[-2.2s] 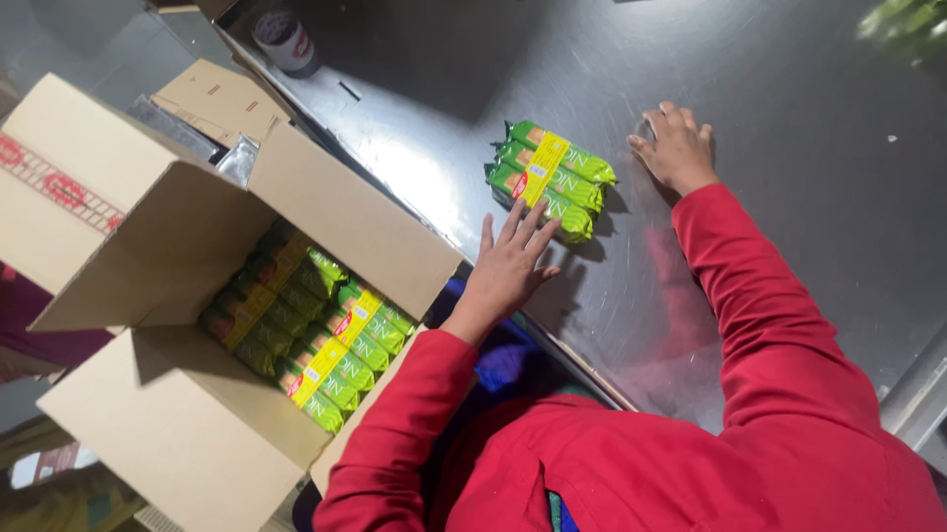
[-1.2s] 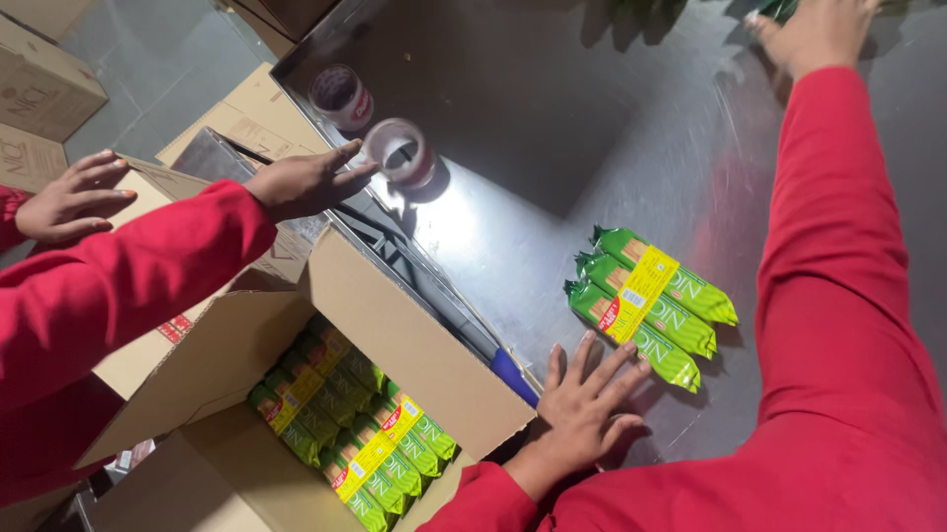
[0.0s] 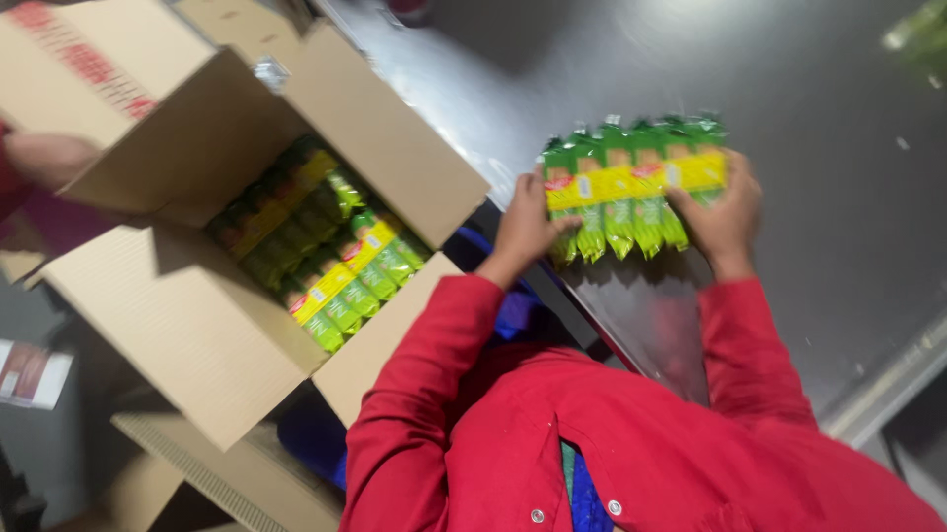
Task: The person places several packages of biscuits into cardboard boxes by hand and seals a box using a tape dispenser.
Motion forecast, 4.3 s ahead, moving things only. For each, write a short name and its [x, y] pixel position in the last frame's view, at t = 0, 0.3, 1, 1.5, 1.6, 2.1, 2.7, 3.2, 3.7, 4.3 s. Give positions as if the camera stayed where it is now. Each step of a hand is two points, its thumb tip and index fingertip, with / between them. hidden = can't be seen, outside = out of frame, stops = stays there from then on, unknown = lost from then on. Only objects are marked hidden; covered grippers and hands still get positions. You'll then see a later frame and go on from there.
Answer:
green biscuit bundle with yellow band: [592, 192] [424, 228] [280, 326] [293, 302] [292, 296] [295, 315] stops
green biscuit bundle with yellow band: [681, 180] [600, 149] [367, 261] stops
left hand: [581, 219]/[538, 160] [415, 277]/[344, 254] [356, 310]/[324, 274] [372, 298]/[342, 258] [372, 294]/[344, 253] [344, 242]/[318, 216] [319, 245]/[295, 236] [329, 252]/[301, 240] stops
right hand: [671, 189]/[726, 150] [551, 223]/[661, 172] [454, 248]/[449, 226] [453, 270]/[476, 211] [456, 267]/[477, 207] [460, 265]/[476, 206] [468, 276]/[486, 214] stops

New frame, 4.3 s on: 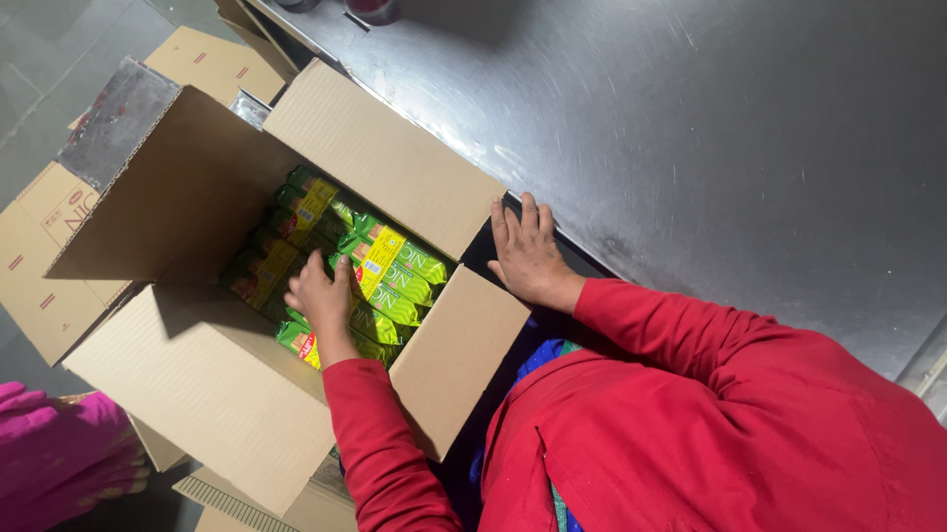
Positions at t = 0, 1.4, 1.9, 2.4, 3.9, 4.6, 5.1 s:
green biscuit bundle with yellow band: hidden hidden outside [564, 156] [537, 170] [253, 278] [254, 272]
green biscuit bundle with yellow band: hidden hidden hidden [768, 1] [663, 90] [295, 225] [306, 215]
left hand: [346, 259]/[318, 249] [348, 259]/[321, 248] [331, 254]/[305, 233] [576, 212]/[594, 156] [506, 242]/[450, 204] [308, 298]/[249, 280] [341, 310]/[294, 288]
right hand: [491, 265]/[499, 198] [510, 238]/[511, 189] outside [781, 21]/outside [660, 175]/[709, 115] [332, 277]/[296, 248] [405, 194]/[374, 170]

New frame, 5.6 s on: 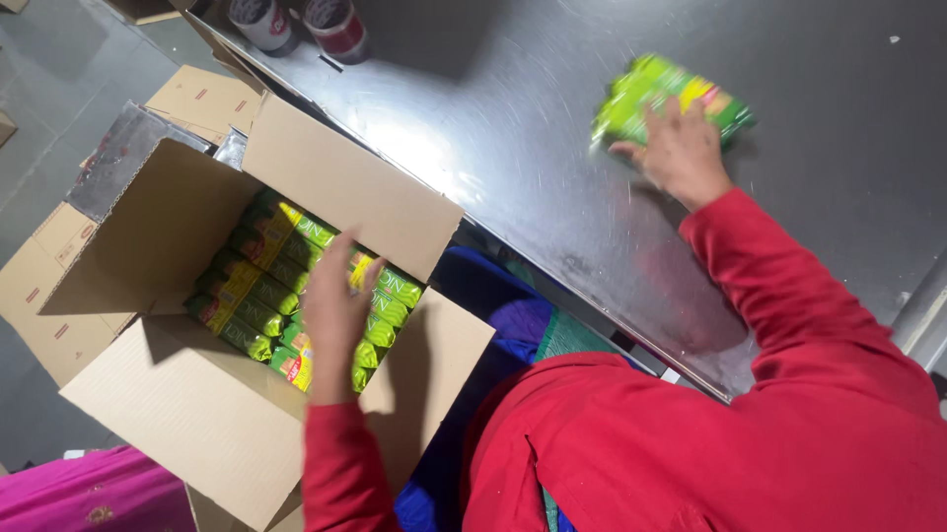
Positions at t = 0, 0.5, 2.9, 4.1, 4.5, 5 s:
green biscuit bundle with yellow band: [670, 111] [562, 194] [568, 185] [593, 179] [672, 257] [628, 225]
green biscuit bundle with yellow band: hidden hidden hidden [692, 146] [746, 136] [712, 184]
left hand: [380, 267]/[352, 234] [578, 243]/[569, 200] [578, 240]/[550, 193] [566, 207]/[546, 151] [662, 279]/[661, 224] [610, 249]/[586, 230]
right hand: [624, 145]/[650, 105] [593, 204]/[602, 161] unknown

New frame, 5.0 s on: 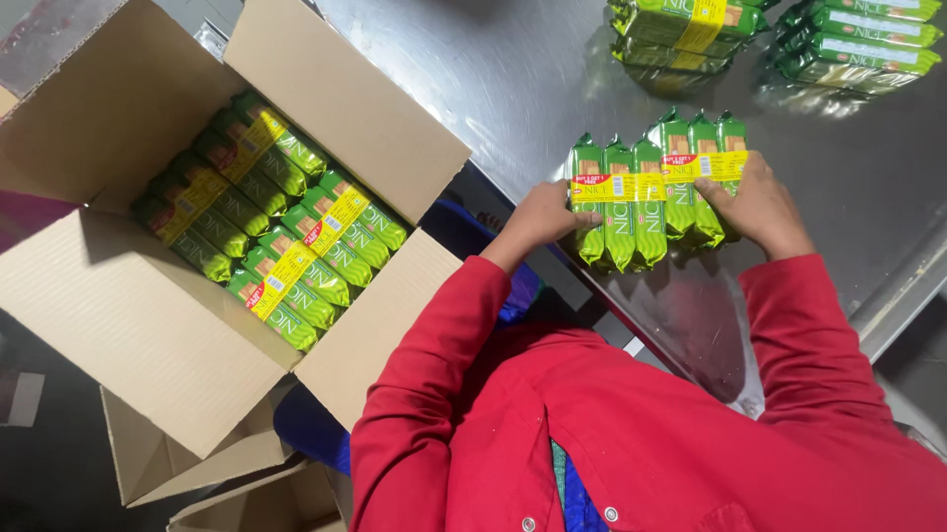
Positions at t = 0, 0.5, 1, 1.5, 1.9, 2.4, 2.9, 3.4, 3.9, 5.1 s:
open-top cardboard box of biscuits: [237, 214] [237, 214] [237, 214] [237, 214] [237, 214] [237, 214] [237, 214] [237, 214] [225, 242] [279, 214]
green biscuit bundle with yellow band: [618, 199] [448, 159] [251, 285] stops
green biscuit bundle with yellow band: [703, 174] [621, 71] [304, 224] [317, 219] stops
green biscuit bundle with yellow band: [692, 15] [685, 10] [679, 6] [673, 2] [645, 133] [622, 185] [680, 207] [635, 99] [95, 242] [95, 242]
green biscuit bundle with yellow band: [678, 55] [678, 55] [678, 55] [678, 55] [678, 55] [589, 57] [587, 159] [487, 148] [26, 325] [26, 325]
left hand: [597, 220]/[576, 199] [402, 239]/[327, 205] [311, 313]/[260, 281] [329, 302]/[294, 267] [488, 255]/[485, 208] [564, 152]/[569, 102] [566, 182]/[543, 172] [470, 201]/[424, 155] [142, 319]/[36, 312] [296, 369]/[279, 366]
right hand: [702, 182]/[737, 160] [585, 161]/[697, 126] [333, 265]/[295, 227] [583, 89]/outside [662, 159]/[660, 118] [585, 133]/[580, 79] [703, 187]/[730, 183] [655, 140]/[716, 99] [243, 152]/[219, 88] [233, 243]/[214, 217]

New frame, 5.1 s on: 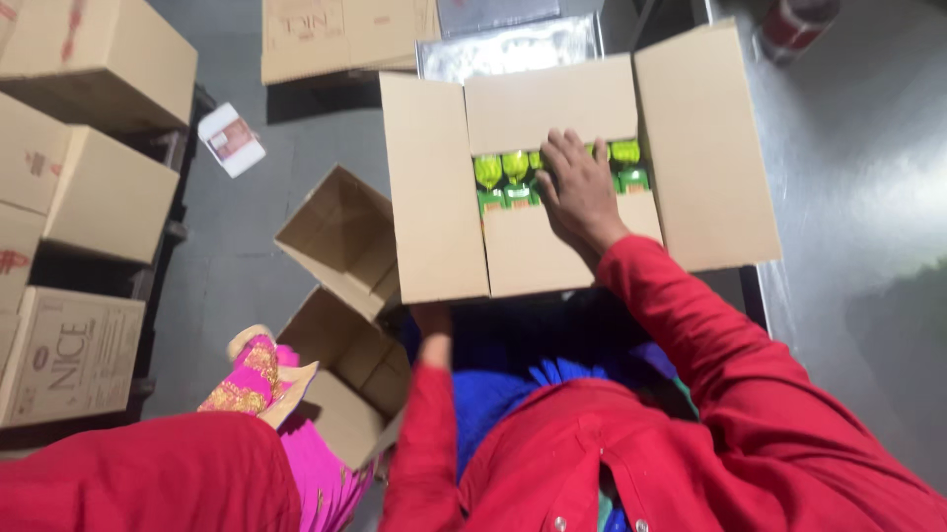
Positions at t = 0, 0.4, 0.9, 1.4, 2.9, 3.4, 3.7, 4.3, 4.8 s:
open-top cardboard box of biscuits: [570, 177] [598, 169] [596, 184] [545, 194] [561, 173] stops
red printed tape roll: [796, 25] [796, 25] [796, 25] [796, 25] [571, 185] [570, 183] [574, 187] [571, 179] [567, 109]
left hand: [459, 285]/[449, 272] [550, 168]/[537, 131] [579, 185]/[566, 146] [563, 79]/[538, 66] [600, 142]/[590, 136] [587, 136]/[574, 118] [603, 154]/[594, 142] [565, 153]/[559, 140] [553, 20]/[539, 21]
right hand: [540, 174]/[544, 146] [647, 158]/[666, 115] [583, 268]/[605, 211] [607, 187]/[613, 147] [582, 192]/[583, 194] [585, 193]/[583, 192] [587, 195]/[586, 195] [585, 192]/[583, 193] [562, 142]/[566, 126]

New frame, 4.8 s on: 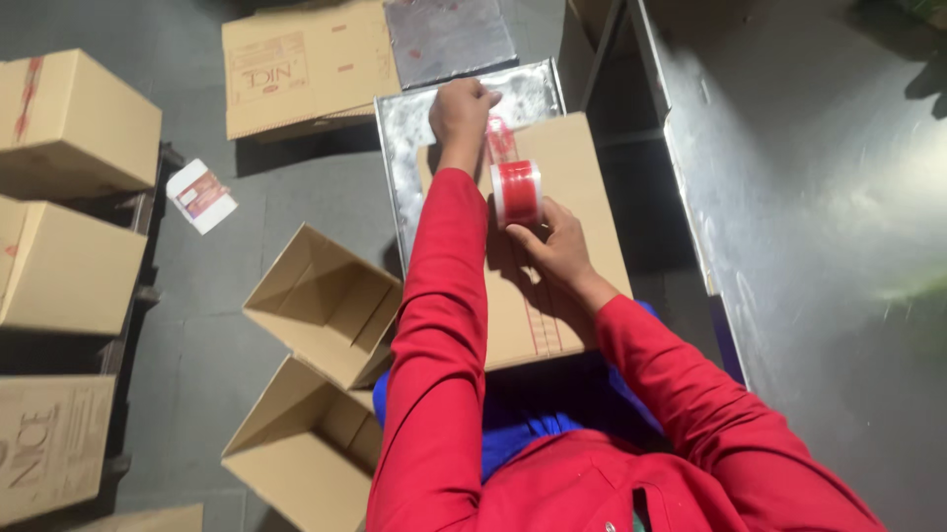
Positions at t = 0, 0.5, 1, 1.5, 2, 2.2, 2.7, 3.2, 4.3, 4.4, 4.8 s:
red printed tape roll: [516, 192] [525, 173] [515, 200] [551, 402] [533, 421] [529, 411] [532, 405] [531, 410] [571, 416] [583, 406] [744, 255]
left hand: [498, 103]/[486, 104] [463, 105]/[466, 90] [509, 351]/[507, 320] [507, 352]/[505, 326] [524, 398]/[540, 382] [529, 392]/[525, 372] [528, 373]/[529, 363] [528, 390]/[526, 386] [557, 361]/[554, 354] [561, 351]/[549, 311] [523, 342]/[510, 311]
right hand: [512, 229]/[514, 213] [516, 222]/[523, 209] [516, 201]/[523, 193] [561, 371]/[553, 366] [530, 434]/[534, 415] [545, 416]/[551, 410] [563, 405]/[549, 384] [545, 387]/[533, 378] [567, 421]/[567, 395] [577, 420]/[575, 399] [711, 274]/[723, 255]

